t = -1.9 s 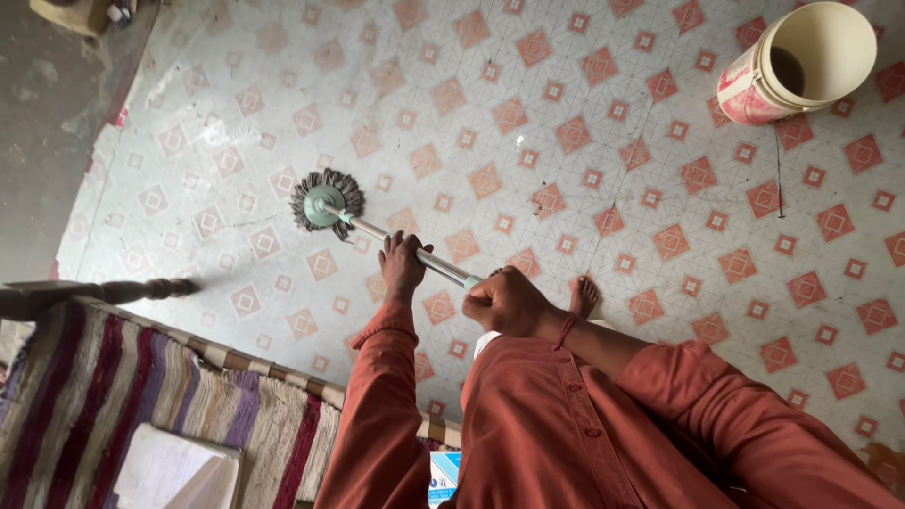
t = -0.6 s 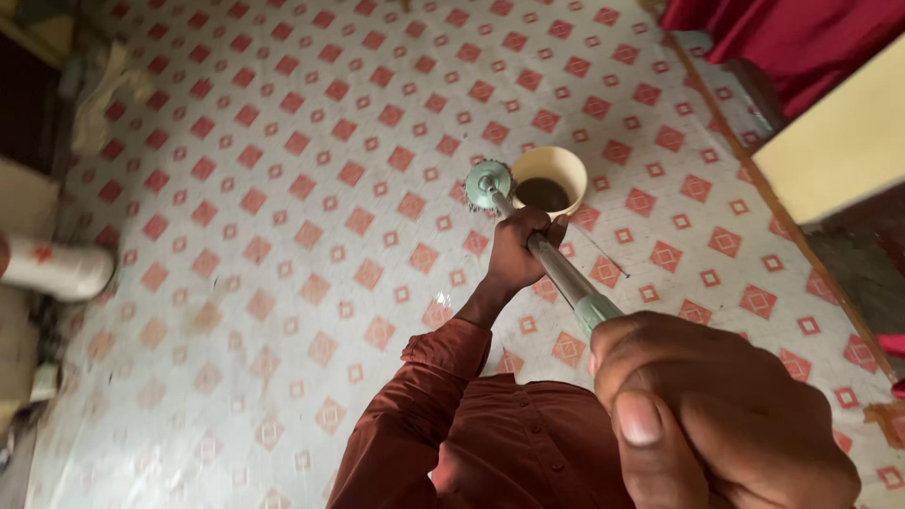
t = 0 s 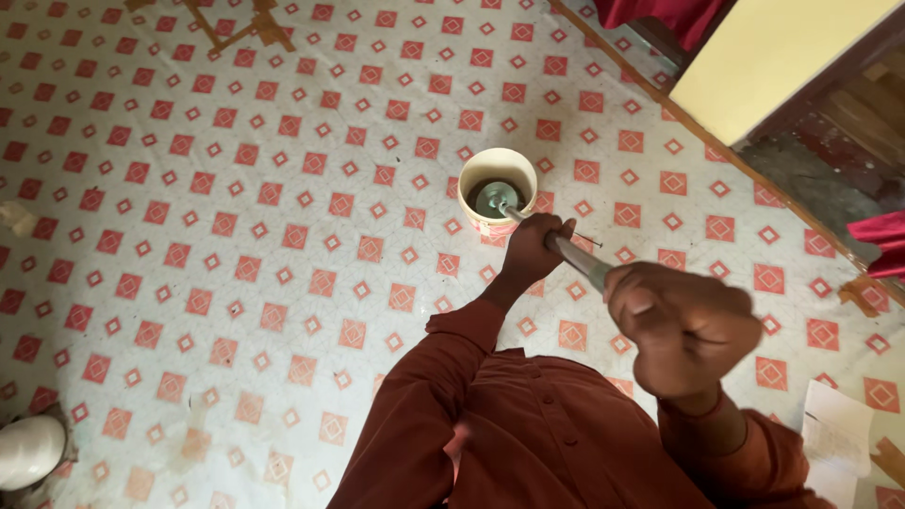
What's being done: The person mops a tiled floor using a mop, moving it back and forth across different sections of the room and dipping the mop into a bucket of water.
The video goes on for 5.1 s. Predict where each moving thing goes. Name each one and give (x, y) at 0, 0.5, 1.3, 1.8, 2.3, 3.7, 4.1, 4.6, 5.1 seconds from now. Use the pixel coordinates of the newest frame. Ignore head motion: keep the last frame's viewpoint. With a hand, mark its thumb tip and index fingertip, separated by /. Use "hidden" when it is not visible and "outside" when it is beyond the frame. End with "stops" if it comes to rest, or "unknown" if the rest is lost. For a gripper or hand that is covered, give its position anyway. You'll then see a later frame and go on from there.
spin mop with green head and metal handle: (557, 243) (525, 247) (519, 183) (560, 166) (624, 149) (474, 294) (464, 306) (429, 304) (520, 309)
left hand: (575, 226)/(556, 236) (537, 251)/(527, 240) (525, 205)/(526, 192) (569, 195)/(548, 199) (598, 168)/(586, 171) (484, 299)/(475, 299) (463, 314)/(448, 302) (448, 312)/(416, 301) (528, 313)/(522, 312)
right hand: (643, 285)/(648, 332) (549, 281)/(548, 297) (538, 169)/(549, 195) (661, 148)/(653, 186) outside (573, 244)/(590, 259) (538, 277)/(556, 287) (474, 269)/(497, 284) (626, 271)/(643, 260)

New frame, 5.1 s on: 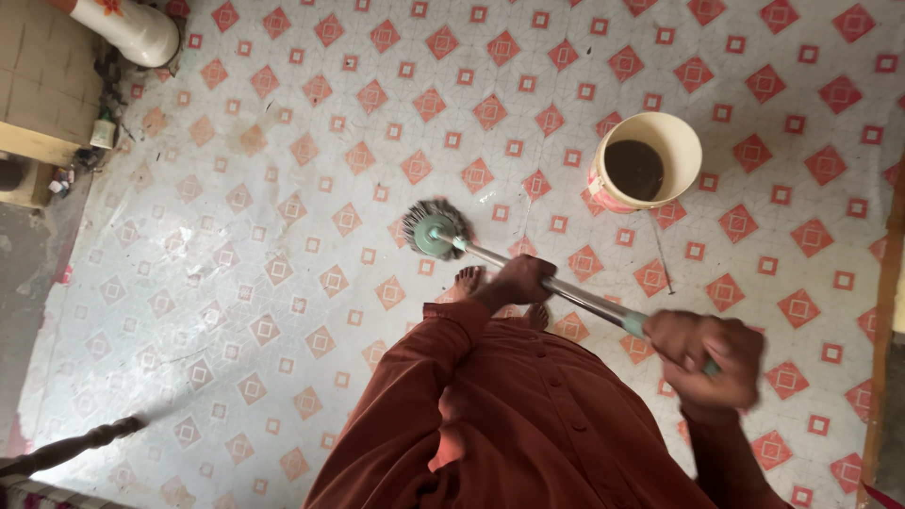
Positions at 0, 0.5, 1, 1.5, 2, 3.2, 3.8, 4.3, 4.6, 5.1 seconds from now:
spin mop with green head and metal handle: (546, 283) (502, 282) (424, 246) (328, 221) (364, 265) (396, 287) (407, 276) (324, 244) (319, 259) (374, 277)
left hand: (551, 287)/(547, 282) (515, 289)/(509, 284) (443, 248)/(441, 247) (355, 226)/(355, 221) (393, 266)/(392, 259) (426, 281)/(423, 275) (427, 273)/(429, 273) (352, 243)/(351, 233) (352, 258)/(339, 242) (407, 268)/(397, 265)
right hand: (666, 354)/(692, 364) (629, 339)/(621, 358) (492, 292)/(486, 287) (341, 256)/(351, 266) (392, 346)/(411, 351) (439, 383)/(462, 378) (470, 328)/(480, 344) (338, 287)/(352, 303) (338, 315)/(355, 321) (414, 327)/(439, 341)

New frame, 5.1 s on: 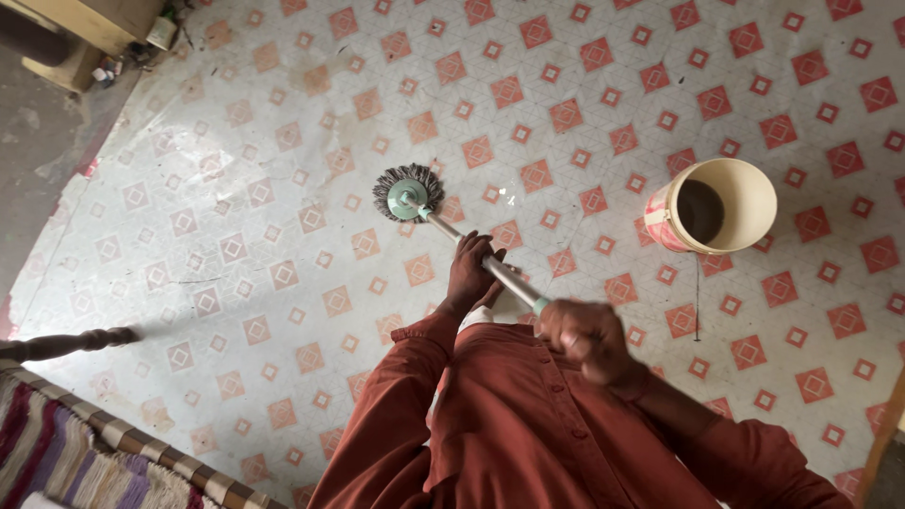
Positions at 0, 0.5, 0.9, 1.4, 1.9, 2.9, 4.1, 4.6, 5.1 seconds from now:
spin mop with green head and metal handle: (489, 262) (447, 227) (415, 203) (504, 293) (521, 300) (429, 218) (550, 289) (450, 212) (452, 234)
left hand: (500, 257)/(492, 251) (462, 225)/(454, 225) (426, 204)/(423, 199) (506, 286)/(503, 274) (513, 295)/(520, 276) (433, 224)/(433, 221) (548, 294)/(547, 294) (447, 222)/(446, 218) (450, 240)/(450, 236)
right hand: (568, 332)/(583, 351) (510, 280)/(519, 299) (448, 250)/(458, 264) (583, 400)/(606, 404) (612, 389)/(625, 405) (478, 267)/(489, 282) (666, 359)/(685, 375) (522, 230)/(527, 259) (520, 266)/(533, 294)

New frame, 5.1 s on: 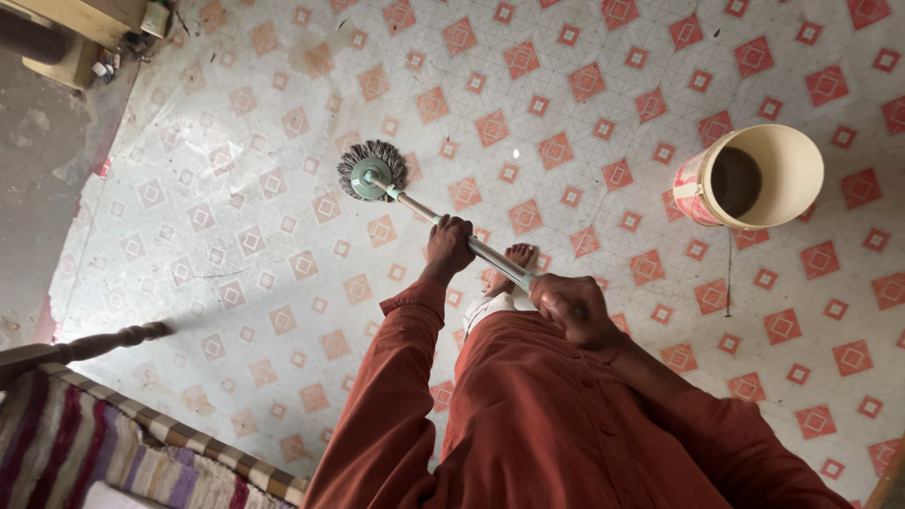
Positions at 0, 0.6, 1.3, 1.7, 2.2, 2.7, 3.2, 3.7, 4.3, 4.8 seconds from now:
spin mop with green head and metal handle: (472, 243) (576, 382) (506, 364) (403, 302) (379, 307) (502, 429) (474, 428) (344, 337) (327, 363) (411, 465)
left hand: (469, 240)/(469, 236) (566, 354)/(559, 351) (507, 340)/(506, 336) (415, 284)/(416, 279) (398, 281)/(398, 276) (511, 389)/(505, 380) (485, 392)/(485, 384) (369, 311)/(369, 304) (355, 326)/(354, 323) (429, 418)/(430, 412)
right hand: (550, 292)/(565, 320) (720, 507)/outside (615, 482)/(620, 500) (456, 375)/(465, 396) (405, 384)/(428, 402) outside outside (365, 422)/(384, 434) (332, 462)/(358, 470) outside

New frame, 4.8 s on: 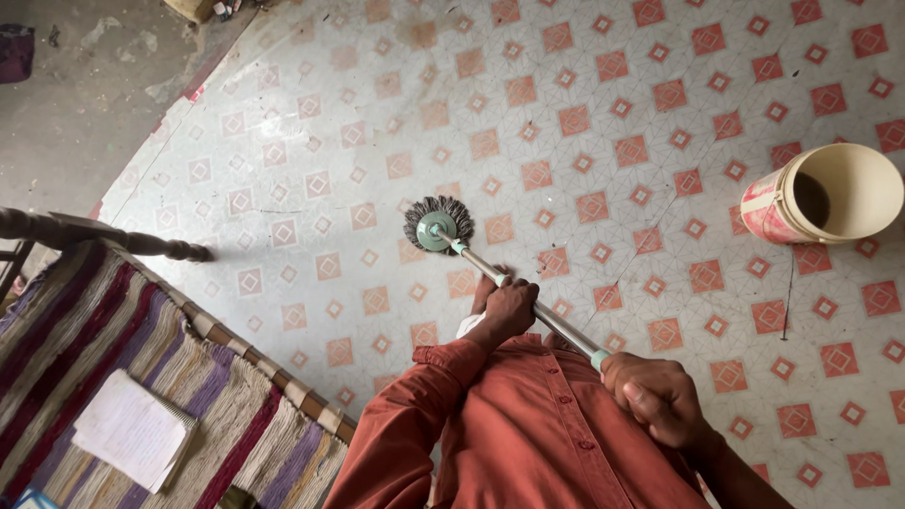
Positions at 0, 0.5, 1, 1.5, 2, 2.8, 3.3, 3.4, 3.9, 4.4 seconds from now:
spin mop with green head and metal handle: (537, 310) (471, 259) (381, 187) (395, 220) (435, 290) (367, 212) (335, 194) (345, 201) (427, 283) (405, 263)
left hand: (528, 306)/(530, 301) (477, 261)/(479, 258) (400, 197)/(402, 195) (411, 227)/(413, 222) (448, 292)/(449, 287) (392, 227)/(392, 218) (361, 209)/(362, 202) (370, 213)/(372, 205) (441, 288)/(441, 279) (424, 271)/(431, 260)
right hand: (632, 385)/(646, 411) (536, 306)/(548, 332) (406, 197)/(422, 229) (423, 250)/(430, 278) (476, 355)/(491, 382) (385, 244)/(393, 269) (320, 215)/(334, 237) (339, 226)/(337, 248) (469, 339)/(477, 363) (439, 312)/(449, 334)

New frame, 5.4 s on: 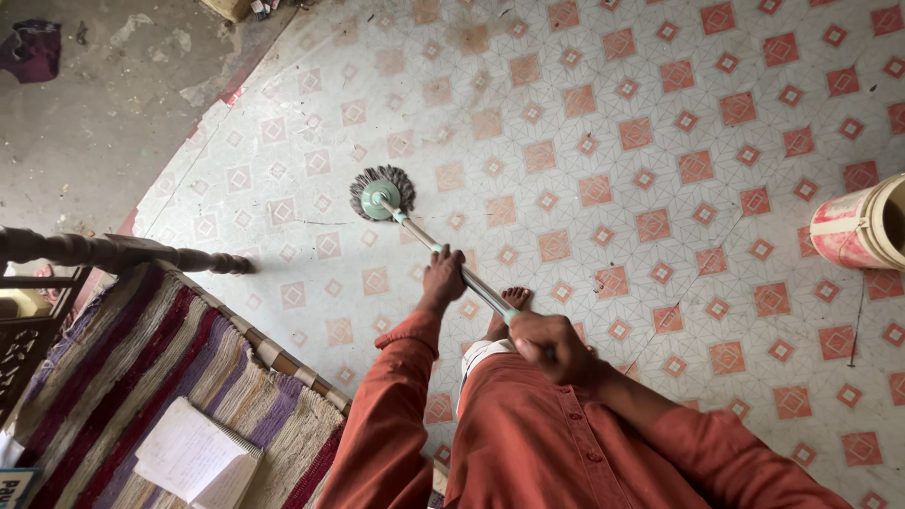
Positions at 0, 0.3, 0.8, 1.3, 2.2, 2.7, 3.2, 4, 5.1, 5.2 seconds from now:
spin mop with green head and metal handle: (462, 273) (519, 328) (566, 379) (507, 309) (470, 300) (553, 397) (524, 368) (365, 257) (441, 368) (441, 367)
left hand: (460, 274)/(461, 261) (517, 324)/(513, 307) (552, 358)/(552, 352) (514, 300)/(505, 296) (470, 291)/(471, 284) (538, 374)/(540, 367) (519, 350)/(519, 345) (383, 254)/(386, 244) (455, 357)/(457, 345) (456, 350)/(458, 342)
right hand: (521, 340)/(541, 352) (608, 429)/(631, 441) (674, 493)/outside (588, 389)/(604, 415) (518, 386)/(555, 391) outside (608, 474)/(625, 503) (373, 316)/(398, 329) (483, 476)/(515, 498) (482, 471)/(514, 489)

